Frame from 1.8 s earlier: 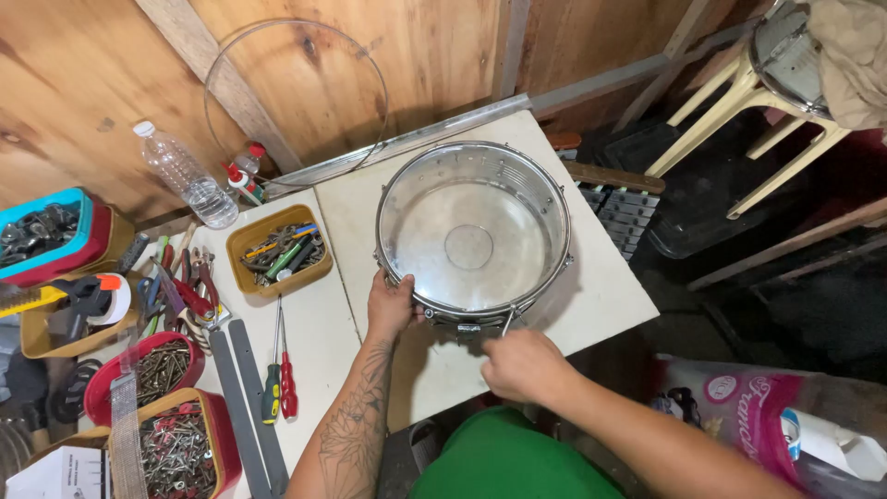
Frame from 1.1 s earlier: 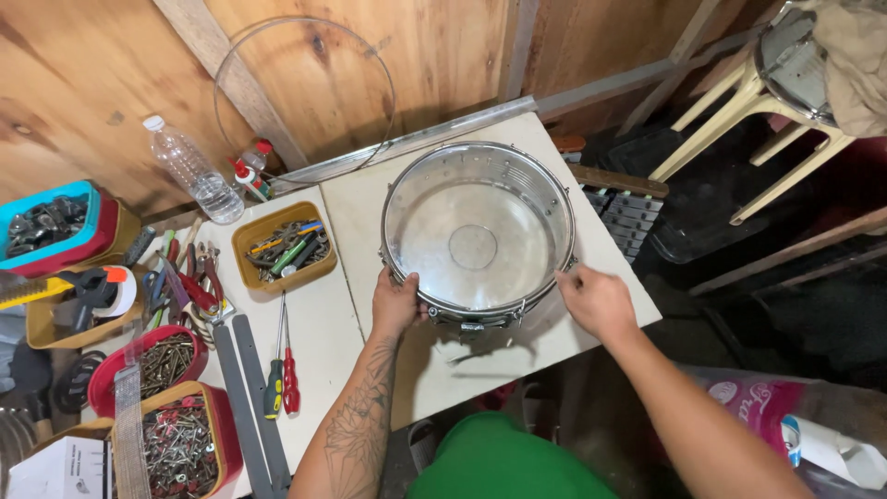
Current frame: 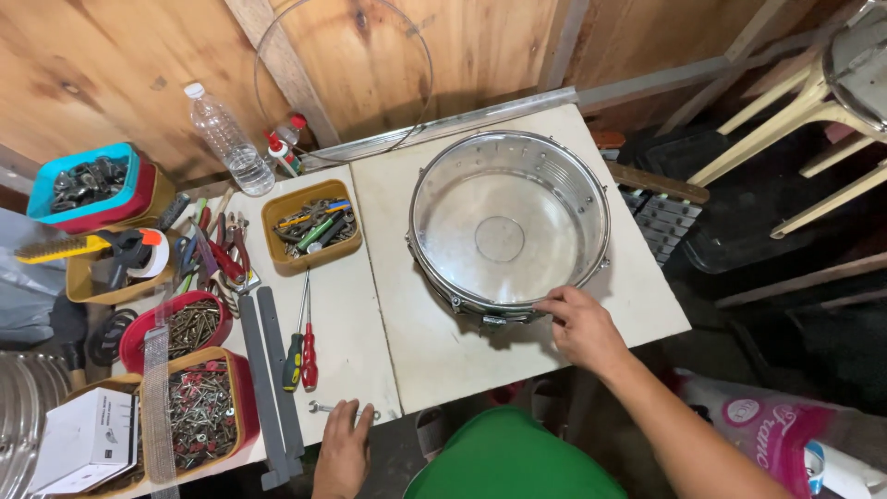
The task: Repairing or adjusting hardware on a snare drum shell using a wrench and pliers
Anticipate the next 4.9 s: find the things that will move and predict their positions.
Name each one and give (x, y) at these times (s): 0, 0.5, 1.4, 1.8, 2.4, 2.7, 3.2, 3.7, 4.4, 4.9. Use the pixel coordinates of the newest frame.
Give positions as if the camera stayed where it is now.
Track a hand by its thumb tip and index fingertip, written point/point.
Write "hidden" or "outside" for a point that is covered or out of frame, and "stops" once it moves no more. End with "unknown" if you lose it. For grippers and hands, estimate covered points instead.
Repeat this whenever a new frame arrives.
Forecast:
small steel wrench: (340, 409) (348, 430) (443, 390) (449, 387) (452, 389) (448, 394) (499, 367) (635, 313) (648, 271) (659, 254)
small dark metal rod: (574, 316) (576, 312) (623, 256) (617, 254) (617, 256) (617, 257) (589, 337) hidden hidden hidden
left hand: (361, 440)/(371, 405) (356, 441)/(368, 419) (420, 394)/(421, 385) (422, 393)/(423, 384) (423, 395)/(424, 386) (423, 398)/(424, 390) (461, 367)/(460, 353) (482, 340)/(479, 332) (449, 319)/(436, 304) (448, 312)/(431, 298)
right hand: (560, 322)/(537, 306) (568, 316)/(567, 302) (622, 260)/(614, 252) (615, 259)/(612, 248) (612, 260)/(618, 255) (605, 261)/(607, 262) (601, 313)/(604, 300) (635, 317)/(622, 316) (626, 293)/(615, 277) (632, 280)/(627, 264)

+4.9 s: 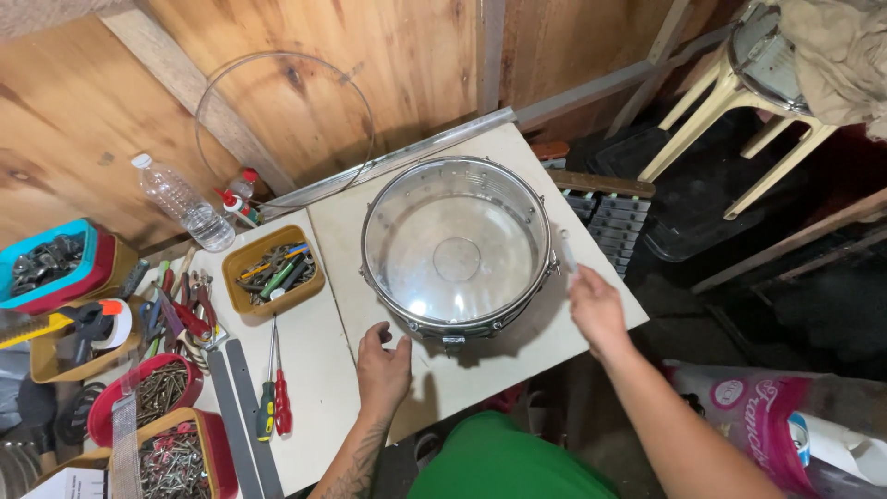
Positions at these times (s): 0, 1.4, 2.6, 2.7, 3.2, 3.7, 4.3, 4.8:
small steel wrench: (568, 254) (521, 279) hidden hidden (562, 288) (545, 267) (526, 242) (514, 262)
left hand: (403, 337)/(388, 326) (505, 302)/(508, 295) (592, 235)/(591, 229) (551, 219)/(559, 201) (555, 315)/(571, 294) (587, 254)/(586, 262) (502, 240)/(503, 238) (483, 278)/(486, 272)
right hand: (573, 279)/(569, 265) (531, 333)/(522, 331) (499, 324)/(503, 315) (496, 322)/(505, 315) (495, 343)/(499, 315) (515, 327)/(515, 317) (544, 278)/(557, 251) (547, 275)/(554, 250)

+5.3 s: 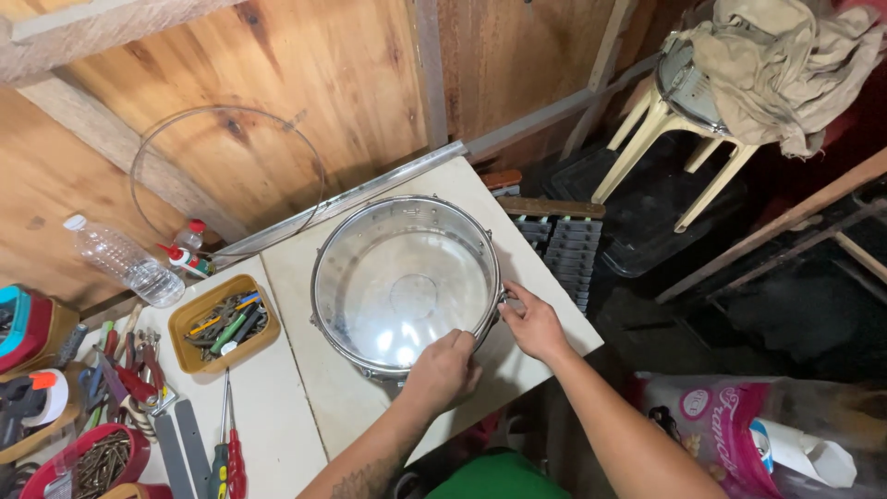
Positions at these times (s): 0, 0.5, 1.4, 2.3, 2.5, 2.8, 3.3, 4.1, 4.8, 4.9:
small steel wrench: (485, 322) (510, 313) (469, 245) (507, 233) (480, 246) (478, 259) (475, 279) (450, 278) (439, 251) (441, 263)
left hand: (474, 366)/(469, 352) (534, 367)/(533, 366) (451, 230)/(447, 230) (509, 273)/(522, 267) (541, 251)/(532, 251) (444, 214)/(435, 213) (487, 306)/(485, 295) (444, 296)/(445, 277) (425, 236)/(414, 235) (429, 264)/(418, 271)
right hand: (504, 306)/(506, 283) (511, 348)/(510, 327) (472, 296)/(471, 285) (484, 277)/(487, 268) (466, 313)/(469, 304) (453, 325)/(441, 300) (464, 334)/(462, 330) (467, 332)/(460, 326) (456, 334)/(436, 299) (457, 336)/(440, 303)

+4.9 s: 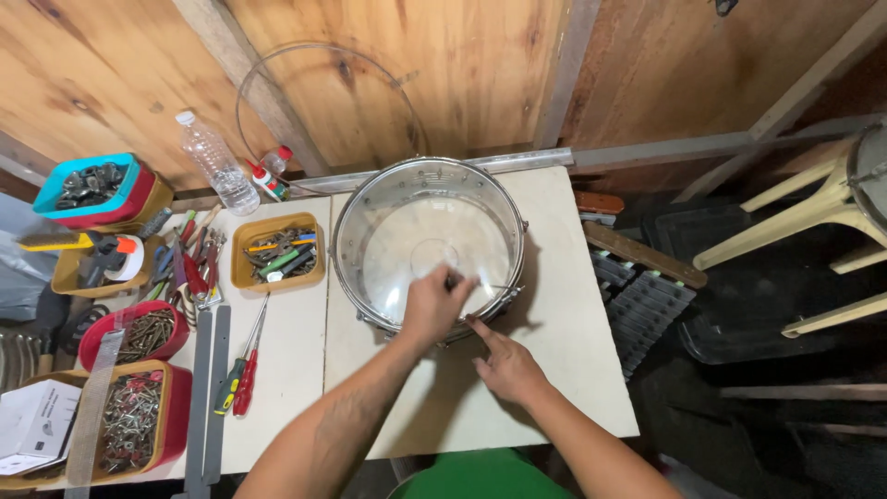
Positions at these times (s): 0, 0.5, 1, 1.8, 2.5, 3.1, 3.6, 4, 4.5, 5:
chrome snare drum: (428, 248) (428, 248) (428, 248) (423, 249) (422, 250) (424, 248) (425, 248) (425, 256) (413, 270) (412, 272)
small steel wrench: (489, 287) (489, 270) (488, 254) (398, 275) (405, 306) (411, 335) hidden hidden hidden (331, 329)
small dark metal rod: hidden hidden hidden (527, 301) (498, 306) (540, 301) (550, 307) (561, 289) (532, 283) (523, 288)
left hand: (476, 284)/(463, 285) (574, 312)/(558, 315) (500, 238)/(502, 260) (414, 265)/(432, 288) (471, 309)/(465, 302) (433, 329)/(426, 345) (418, 325)/(386, 328) (397, 329)/(373, 324) (353, 338)/(340, 330) (354, 337)/(340, 328)
right hand: (478, 365)/(474, 323) (481, 360)/(483, 354) (512, 313)/(520, 286) (519, 306)/(522, 294) (496, 304)/(495, 302) (529, 309)/(533, 294) (555, 298)/(555, 290) (555, 292)/(559, 278) (528, 288)/(522, 274) (523, 291)/(516, 280)

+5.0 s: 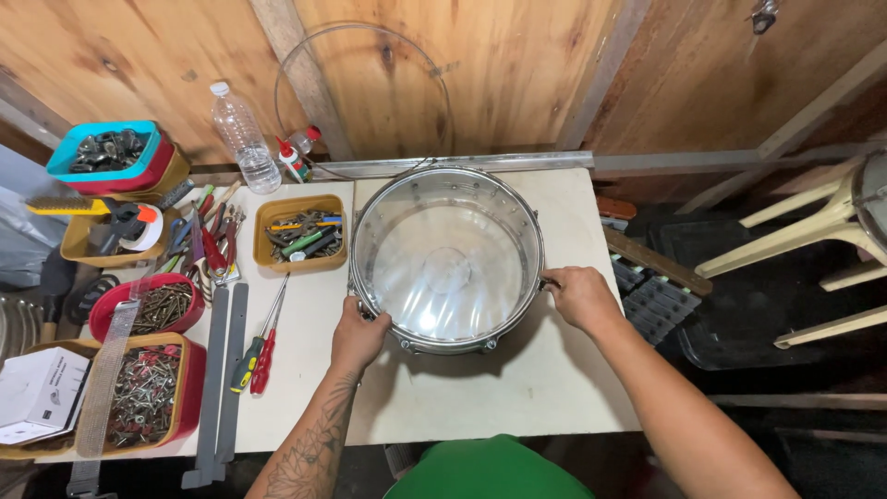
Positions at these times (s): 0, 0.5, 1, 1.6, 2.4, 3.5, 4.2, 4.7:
small steel wrench: (364, 310) (418, 296) (548, 265) (538, 257) (517, 282) (521, 280) (539, 267) (553, 309)
left hand: (389, 320)/(371, 310) (423, 289)/(428, 289) (522, 263)/(527, 253) (514, 239)/(521, 240) (480, 293)/(487, 282) (506, 275)/(498, 274) (546, 238)/(551, 231) (574, 355)/(570, 352)
right hand: (550, 285)/(543, 275) (520, 317)/(517, 303) (573, 279)/(570, 265) (560, 289)/(567, 272) (499, 356)/(495, 330) (500, 359)/(498, 329) (502, 359)/(498, 332) (508, 362)/(510, 316)

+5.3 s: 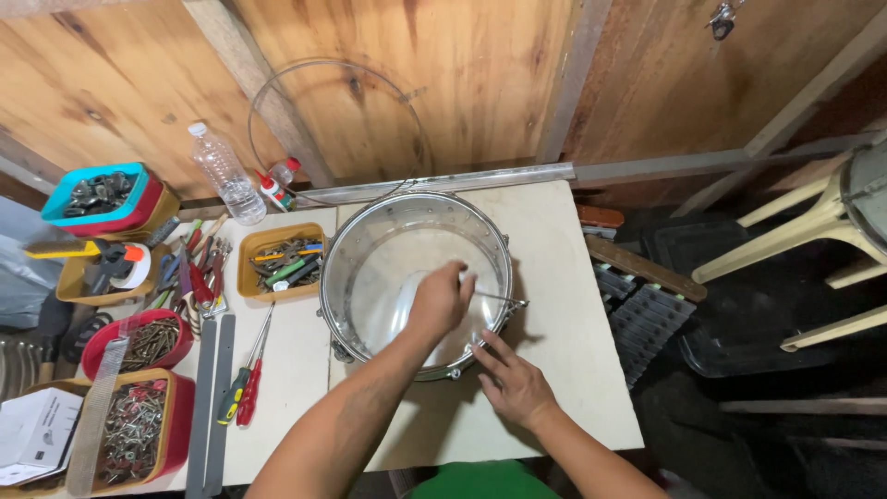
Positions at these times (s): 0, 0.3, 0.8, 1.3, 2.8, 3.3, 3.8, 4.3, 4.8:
small steel wrench: (492, 297) (521, 322) (498, 281) (525, 321) hidden hidden hidden (378, 303) (412, 321)
small dark metal rod: hidden hidden hidden hidden (517, 275) (523, 292) (486, 383) (501, 330) (498, 332)
left hand: (475, 280)/(469, 269) (533, 361)/(537, 359) (490, 258)/(489, 258) (555, 363)/(558, 357) (369, 331)/(348, 327) (373, 357)/(356, 348) (342, 270)/(331, 263) (379, 307)/(382, 302) (416, 323)/(420, 315)
right hand: (483, 379)/(473, 346) (489, 379)/(487, 336) (489, 380)/(472, 349) (487, 379)/(476, 343) (517, 274)/(517, 270) (519, 284)/(519, 286) (485, 370)/(483, 364) (496, 336)/(490, 323) (493, 337)/(486, 325)

